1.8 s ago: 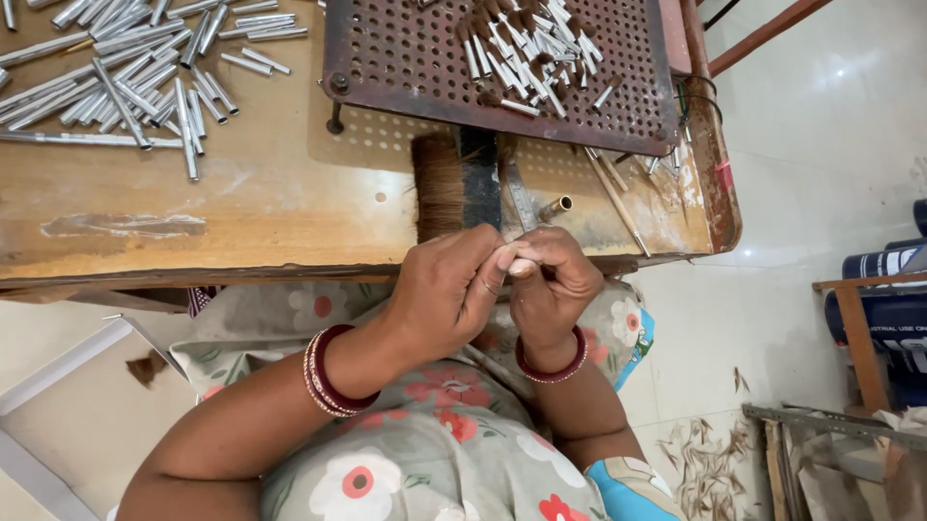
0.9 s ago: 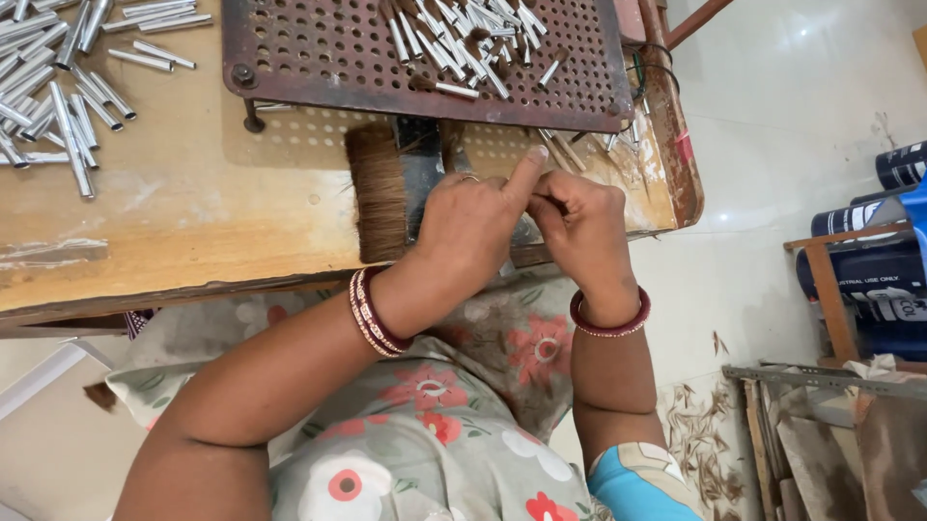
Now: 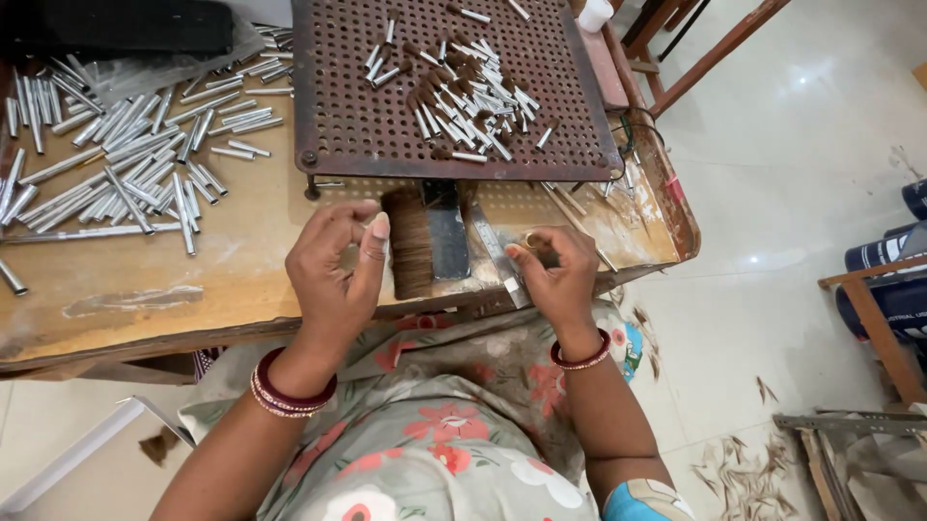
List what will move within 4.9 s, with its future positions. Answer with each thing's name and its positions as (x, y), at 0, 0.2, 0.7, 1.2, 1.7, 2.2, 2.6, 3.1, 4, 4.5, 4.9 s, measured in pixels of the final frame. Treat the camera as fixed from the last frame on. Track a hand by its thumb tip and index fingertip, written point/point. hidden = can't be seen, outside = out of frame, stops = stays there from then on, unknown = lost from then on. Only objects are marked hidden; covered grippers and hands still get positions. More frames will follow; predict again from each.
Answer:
small brass tube: (536, 243) (532, 243) (530, 241) (518, 246) (505, 247) stops
short silver ferrule: (330, 184) (330, 184) (330, 184) (330, 184) (330, 184) (330, 184) (330, 184) (330, 184) (393, 254) (431, 296) (446, 312)
small tuft of brown bristles: hidden hidden hidden hidden (518, 284) (508, 294) (499, 304) hidden hidden (472, 293) (479, 314)
left hand: (381, 223)/(371, 239) (382, 222)/(363, 217) (381, 227)/(362, 222) (380, 228)/(361, 224) (489, 285)/(489, 276) (490, 299)/(483, 305) (476, 301)/(471, 309) (473, 312)/(467, 309) (329, 226)/(331, 212) (426, 311)/(434, 285) (437, 320)/(441, 302)
right hand: (510, 244)/(530, 238) (508, 245)/(529, 243) (503, 250)/(525, 250) (522, 230)/(531, 232) (549, 288)/(539, 287) (511, 312)/(513, 299) (486, 326)/(508, 269) (487, 308)/(493, 302) (508, 296)/(516, 289) (496, 307)/(493, 294) (497, 312)/(490, 304)

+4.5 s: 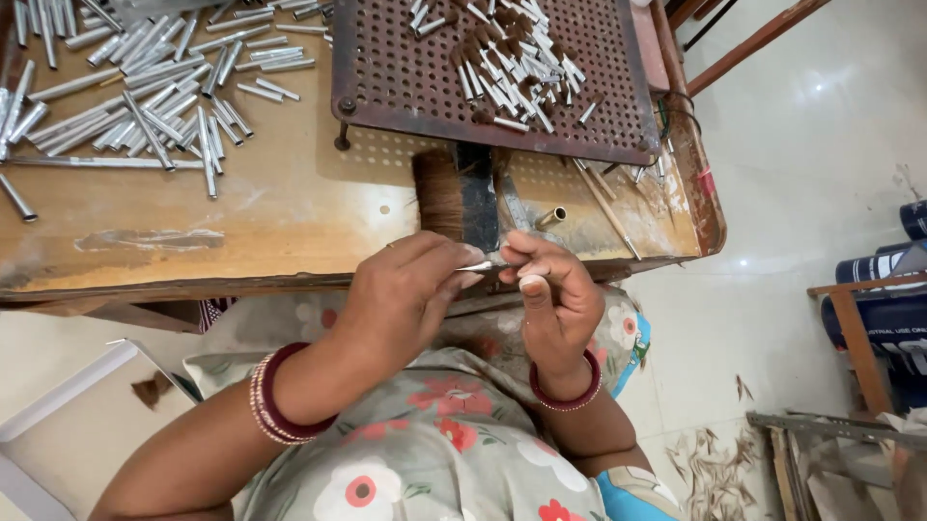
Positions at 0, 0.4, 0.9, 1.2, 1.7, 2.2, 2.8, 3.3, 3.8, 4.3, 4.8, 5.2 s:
thin wooden stick: (607, 210) (607, 210) (607, 210) (607, 210) (607, 210) (607, 210) (603, 207) (577, 237) (505, 293) (589, 230) (602, 217) (602, 217)
short silver ferrule: (475, 266) (490, 285) (494, 295) (497, 305) (475, 300) (489, 306) (443, 252) (417, 241) (425, 248) (431, 257) (493, 311) (481, 317)
small tuft of brown bristles: (505, 266) (510, 289) (507, 300) (508, 301) (509, 302) hidden hidden hidden hidden (409, 245) hidden hidden
left hand: (457, 280)/(470, 254) (466, 290)/(475, 272) (473, 300)/(479, 283) (483, 314)/(485, 295) (468, 307)/(468, 290) (483, 314)/(482, 294) (442, 263)/(436, 256) (413, 244)/(413, 238) (423, 250)/(422, 248) (435, 264)/(421, 268) (475, 303)/(469, 286) (457, 290)/(464, 296)
right hand: (531, 283)/(526, 269) (531, 288)/(521, 278) (520, 302)/(520, 290) (508, 316)/(525, 305) (519, 333)/(530, 289) (507, 375)/(522, 277) (599, 213)/(614, 203) (603, 267)/(607, 269) (534, 311)/(540, 297) (604, 256)/(605, 244) (497, 325)/(498, 302) (494, 334)/(500, 315)

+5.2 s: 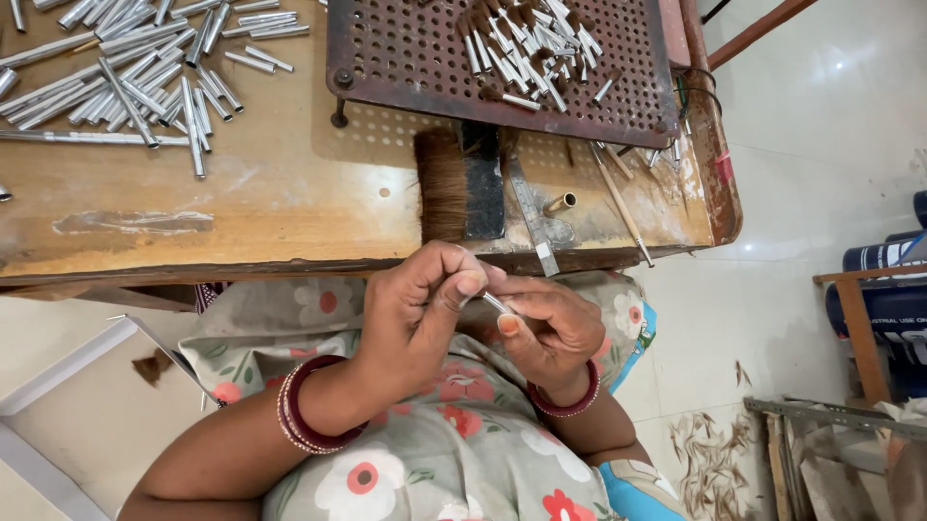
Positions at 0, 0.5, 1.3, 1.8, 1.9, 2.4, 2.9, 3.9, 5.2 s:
short silver ferrule: (497, 304) (497, 299) (566, 298) (559, 299) (560, 300) (540, 315) (531, 321) hidden hidden
small tuft of brown bristles: hidden hidden (556, 276) (549, 278) (549, 277) (533, 297) (516, 303) hidden hidden
left hand: (470, 275)/(476, 281) (497, 311)/(497, 308) (517, 345)/(497, 329) (519, 325)/(499, 317) (534, 305)/(531, 294) (538, 324)/(523, 313) (528, 310)/(514, 325) (489, 219)/(447, 127) (435, 238)/(425, 218)
right hand: (505, 321)/(512, 301) (495, 318)/(514, 312) (569, 308)/(571, 298) (565, 313)/(566, 296) (561, 313)/(574, 305) (536, 335)/(542, 321) (520, 332)/(532, 322) (505, 226)/(511, 220) (499, 226)/(510, 213)

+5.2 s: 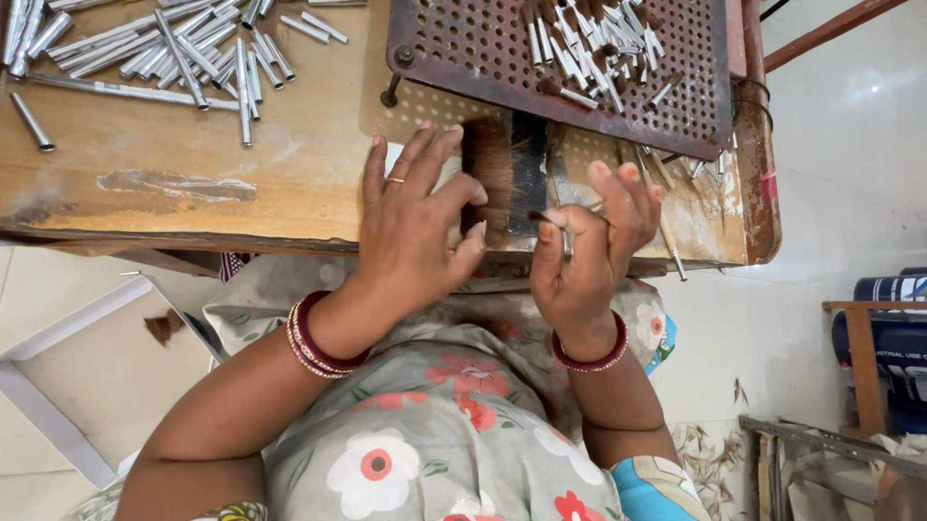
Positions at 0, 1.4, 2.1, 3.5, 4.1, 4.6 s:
small tuft of brown bristles: (542, 217) (611, 255) hidden hidden hidden (619, 241)
left hand: (479, 229)/(472, 207) (557, 244)/(543, 254) (577, 230)/(635, 165) (455, 137)/(439, 148) (459, 141)/(442, 157) (570, 238)/(576, 201)
right hand: (549, 224)/(559, 212) (633, 264)/(625, 255) (614, 221)/(615, 213) (578, 207)/(605, 211) (610, 197)/(625, 192) (661, 249)/(647, 243)

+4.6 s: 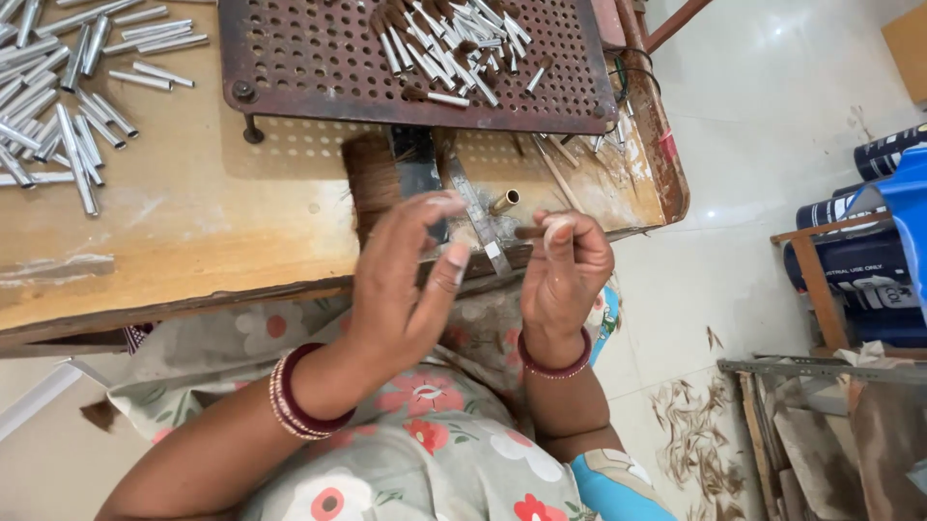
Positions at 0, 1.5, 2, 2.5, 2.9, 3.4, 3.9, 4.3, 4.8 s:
thin wooden stick: (565, 184) (565, 184) (565, 184) (565, 184) (565, 184) (565, 184) (565, 184) (565, 184) (589, 202)
short silver ferrule: (141, 80) hidden (429, 258) (464, 284) (463, 293) (448, 298) (458, 303) (448, 279) (391, 250)
small tuft of brown bristles: (529, 232) hidden hidden (485, 283) (485, 287) (484, 292) hidden hidden hidden
left hand: (459, 246)/(457, 209) (187, 94)/(183, 81) (410, 266)/(422, 239) (448, 288)/(449, 269) (449, 293)/(446, 278) (446, 298)/(442, 284) (450, 308)/(451, 292) (440, 291)/(439, 279) (390, 257)/(390, 250)
right hand: (566, 231)/(555, 227) (534, 266)/(533, 249) (506, 267)/(500, 252) (501, 279)/(495, 267) (481, 301)/(490, 280) (497, 304)/(501, 280) (471, 371)/(487, 260) (470, 300)/(466, 278) (582, 214)/(598, 208)

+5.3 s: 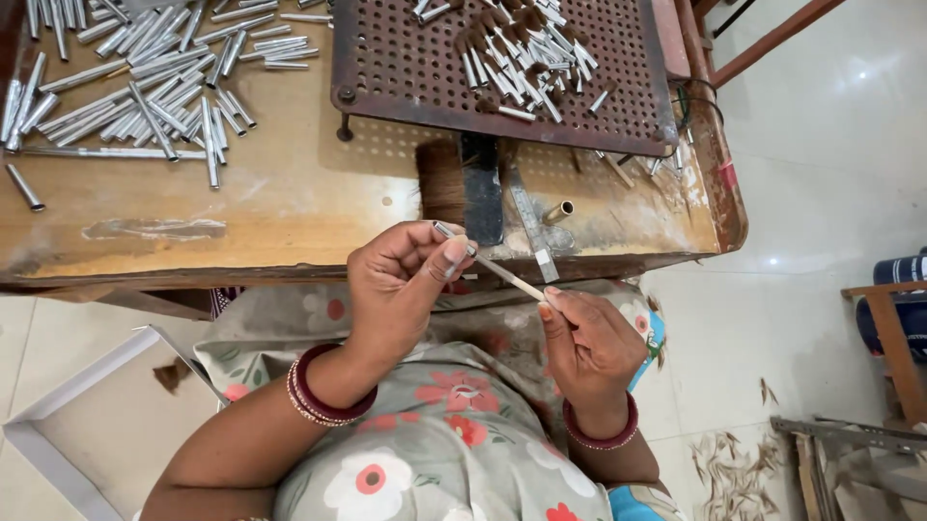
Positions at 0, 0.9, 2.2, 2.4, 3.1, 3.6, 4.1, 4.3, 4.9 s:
thin wooden stick: (524, 287) (628, 207) stops
short silver ferrule: (455, 240) (511, 309) (539, 323) (583, 297) (566, 304) (535, 302) hidden hidden hidden
small tuft of brown bristles: hidden (497, 299) (527, 305) (577, 273) (555, 285) (537, 283) hidden hidden hidden
left hand: (452, 246)/(456, 241) (512, 316)/(507, 301) (527, 334)/(520, 307) (528, 342)/(519, 316) (532, 329)/(511, 324) (527, 307)/(536, 307) (453, 272)/(444, 181) (463, 248)/(444, 160) (396, 215)/(378, 177)
right hand: (546, 304)/(555, 290) (509, 328)/(518, 305) (533, 344)/(556, 328) (582, 309)/(596, 295) (576, 322)/(570, 303) (526, 337)/(537, 319) (543, 175)/(554, 162) (500, 249)/(508, 236) (461, 273)/(461, 251)

